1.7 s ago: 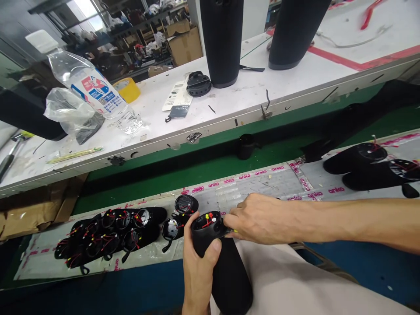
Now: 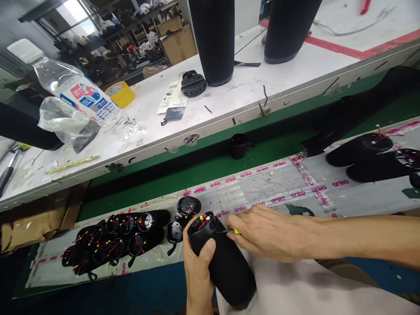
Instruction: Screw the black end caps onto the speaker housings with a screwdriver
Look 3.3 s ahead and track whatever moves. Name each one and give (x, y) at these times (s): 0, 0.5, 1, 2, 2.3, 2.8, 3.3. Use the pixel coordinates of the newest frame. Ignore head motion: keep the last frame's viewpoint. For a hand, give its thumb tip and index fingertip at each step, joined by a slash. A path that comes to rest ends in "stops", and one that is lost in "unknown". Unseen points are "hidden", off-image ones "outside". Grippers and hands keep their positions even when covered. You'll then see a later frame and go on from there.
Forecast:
black cylindrical speaker housing: (223, 260) (221, 256) (213, 252) (225, 263) (222, 263) (224, 266) (225, 268)
yellow-handled screwdriver: (235, 231) (231, 237) (230, 237) (231, 237) (230, 239) (233, 234) (234, 235)
left hand: (211, 238)/(197, 218) (212, 236)/(190, 223) (215, 235)/(186, 227) (211, 238)/(192, 221) (212, 237)/(189, 224) (222, 235)/(200, 214) (219, 238)/(203, 218)
right hand: (232, 234)/(240, 235) (235, 238)/(239, 244) (239, 242)/(242, 250) (232, 240)/(237, 243) (231, 241)/(236, 246) (237, 231)/(241, 232) (243, 229)/(244, 236)

